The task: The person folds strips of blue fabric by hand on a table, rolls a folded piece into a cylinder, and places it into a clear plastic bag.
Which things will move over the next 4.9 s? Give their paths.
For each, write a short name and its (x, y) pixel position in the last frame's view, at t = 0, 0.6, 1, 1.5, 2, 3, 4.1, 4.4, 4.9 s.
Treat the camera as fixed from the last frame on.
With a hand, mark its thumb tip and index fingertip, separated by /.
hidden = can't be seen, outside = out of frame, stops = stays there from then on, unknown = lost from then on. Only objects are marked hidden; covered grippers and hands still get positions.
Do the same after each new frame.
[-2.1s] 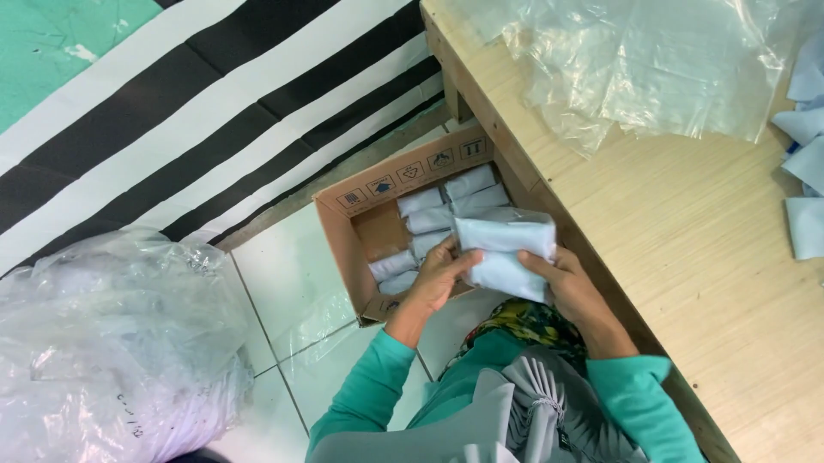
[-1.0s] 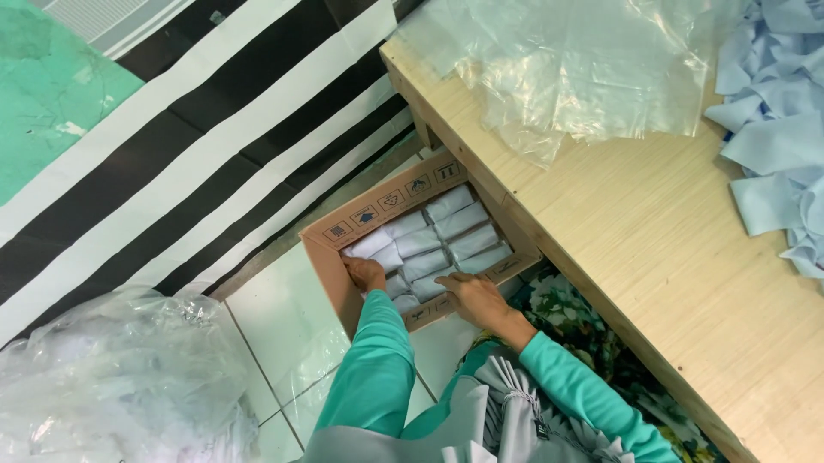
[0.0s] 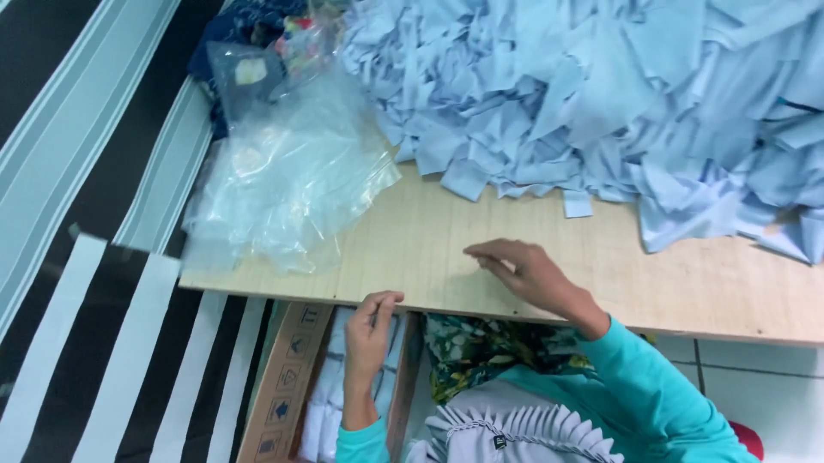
pale blue fabric strip with angled end: (682, 216) (682, 216) (682, 216) (627, 176) (618, 211) (656, 236) (564, 266) (579, 269) (568, 282)
wide pale blue fabric strip: hidden hidden hidden (663, 157) (639, 182) (647, 189) (574, 251) (598, 245) (578, 243)
left hand: (389, 300)/(401, 299) (626, 239)/(633, 237) (667, 217)/(678, 212) (606, 161)/(633, 156) (595, 175)/(614, 187) (606, 168)/(595, 148) (504, 247)/(495, 219) (499, 238)/(507, 221) (482, 245)/(473, 222)
right hand: (482, 263)/(467, 250) (766, 199)/(761, 186) outside (667, 173)/(658, 179) (658, 170)/(672, 133) (667, 158)/(683, 114) (655, 266)/(643, 258) (700, 257)/(698, 233) (697, 232)/(697, 212)

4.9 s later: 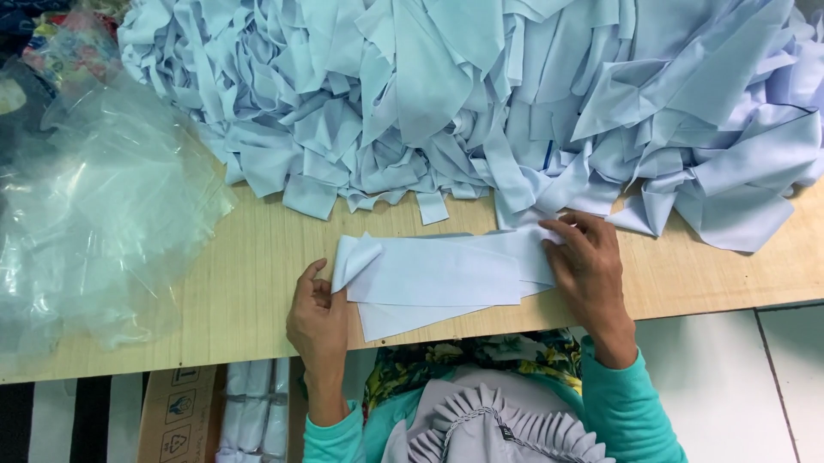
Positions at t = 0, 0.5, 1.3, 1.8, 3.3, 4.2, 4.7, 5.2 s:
pale blue fabric strip with angled end: (438, 309) (445, 310) (434, 314) (455, 255) stops
wide pale blue fabric strip: (435, 271) (441, 274) (419, 271) (444, 310) (480, 302) (479, 303) (469, 306) (460, 306)
left hand: (337, 288)/(322, 264) (356, 282)/(341, 253) (308, 274)/(310, 265) (344, 329)/(327, 320) (386, 321)/(377, 317) (371, 300)/(360, 298) stops
right hand: (548, 241)/(545, 220) (547, 259)/(544, 247) (509, 276)/(516, 270) (571, 290)/(568, 280) (568, 282)/(574, 262) stops

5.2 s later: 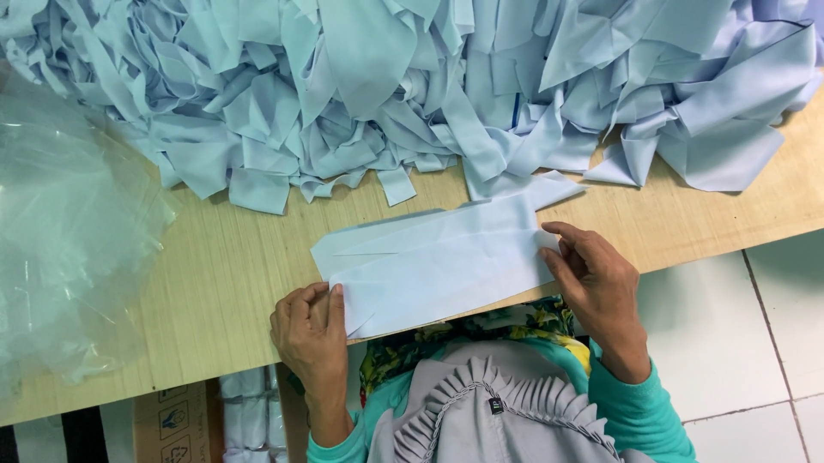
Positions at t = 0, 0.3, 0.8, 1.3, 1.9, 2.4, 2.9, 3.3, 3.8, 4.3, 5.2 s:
crumpled pale blue fabric scrap: (702, 157) (702, 157) (702, 157) (682, 160) (669, 176) (696, 153) (661, 154) (667, 158) (660, 157) stops
long pointed pale blue fabric piece: (631, 39) (631, 39) (631, 39) (631, 39) (631, 39) (631, 39) (619, 11) (638, 3) outside outside (627, 22)
left hand: (337, 288)/(324, 290) (338, 301)/(316, 292) (372, 277)/(373, 262) (502, 220)/(505, 209) (643, 183)/(660, 129) (654, 125)/(674, 109) (558, 76)/(573, 49) (579, 31)/(577, 26) outside outside (370, 20)/outside
right hand: (546, 252)/(548, 228) (571, 247)/(569, 225) (581, 210)/(578, 192) (626, 186)/(645, 166) (665, 190)/(657, 186) (734, 176)/(745, 165) (654, 180)/(657, 164) (659, 179)/(657, 166) (707, 97)/(711, 71) outside outside

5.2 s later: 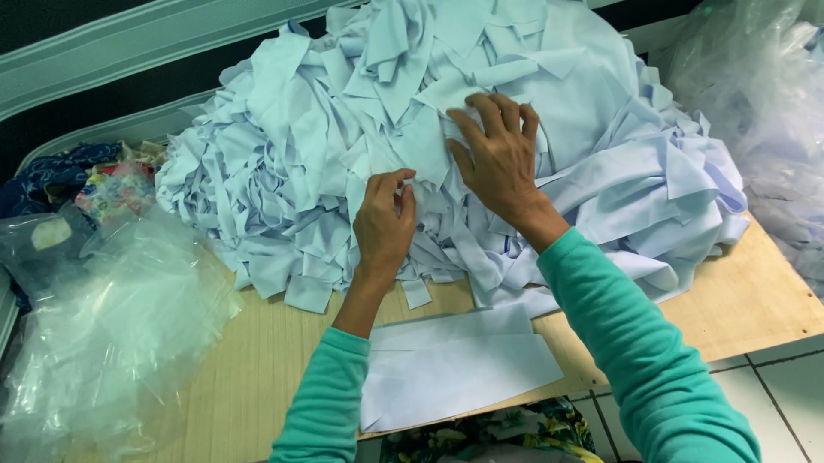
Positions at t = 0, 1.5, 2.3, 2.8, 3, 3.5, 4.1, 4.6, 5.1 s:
pale blue fabric strip with dark edge: hidden hidden (455, 435) (442, 385) (440, 369) (441, 362) (437, 355) stops
left hand: (407, 187)/(412, 175) (539, 277)/(530, 226) (394, 445)/(399, 432) (364, 406)/(364, 398) (364, 391)/(361, 384) (362, 381)/(367, 377) (354, 372)/(358, 362) (365, 376)/(350, 354) (341, 382)/(334, 366)
right hand: (454, 137)/(452, 115) (590, 234)/(608, 228) (514, 435)/(539, 443) (516, 369)/(510, 359) (512, 348)/(509, 337) (516, 339)/(511, 322) (516, 337)/(518, 332) (531, 336)/(521, 315) (527, 344)/(529, 316)

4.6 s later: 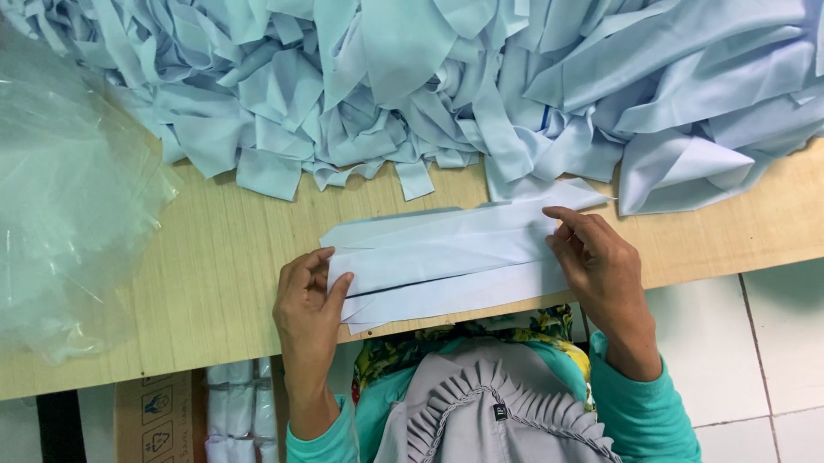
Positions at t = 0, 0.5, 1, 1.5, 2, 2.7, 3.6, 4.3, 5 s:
pale blue fabric strip with angled end: (435, 226) (435, 226) (435, 226) (435, 226) (435, 226) (435, 226) (357, 228) (440, 239) (423, 238)
pale blue fabric strip with dark edge: (444, 258) (444, 258) (443, 258) (449, 260) (443, 262) (447, 254) (463, 263) (469, 258) (446, 262)
left hand: (349, 279)/(329, 254) (320, 286)/(309, 268) (337, 289)/(332, 274) (341, 289)/(333, 274) (317, 287)/(310, 275) (300, 267)/(299, 257) (530, 227)/(545, 220) (538, 222)/(549, 218) (526, 213)/(534, 226)
right hand: (553, 238)/(546, 213) (545, 246)/(554, 214) (552, 240)/(553, 214) (575, 246)/(577, 234) (556, 242)/(565, 230) (549, 243)/(565, 243) (552, 237)/(565, 238) (551, 251)/(561, 248) (515, 257)/(529, 249)

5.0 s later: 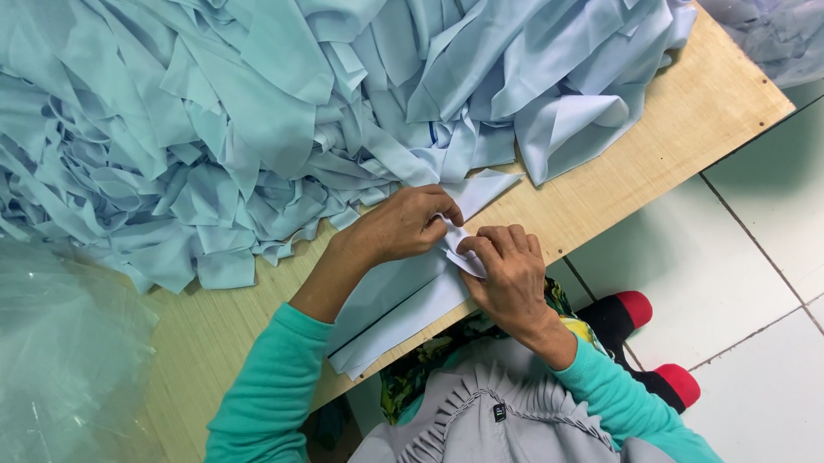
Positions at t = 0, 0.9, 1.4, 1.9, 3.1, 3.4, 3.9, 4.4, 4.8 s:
left hand: (441, 220)/(455, 227) (434, 228)/(457, 218) (424, 239)/(452, 226) (423, 234)/(454, 220) (406, 242)/(422, 241) (409, 242)/(432, 230) (406, 236)/(416, 235) (384, 256)/(395, 255) (384, 257)/(409, 241)
right hand: (456, 260)/(461, 249) (450, 298)/(453, 271) (467, 261)/(479, 251) (459, 265)/(469, 258) (458, 264)/(461, 250) (431, 281)/(458, 260) (444, 273)/(448, 261) (443, 294)/(417, 287) (420, 288)/(436, 265)

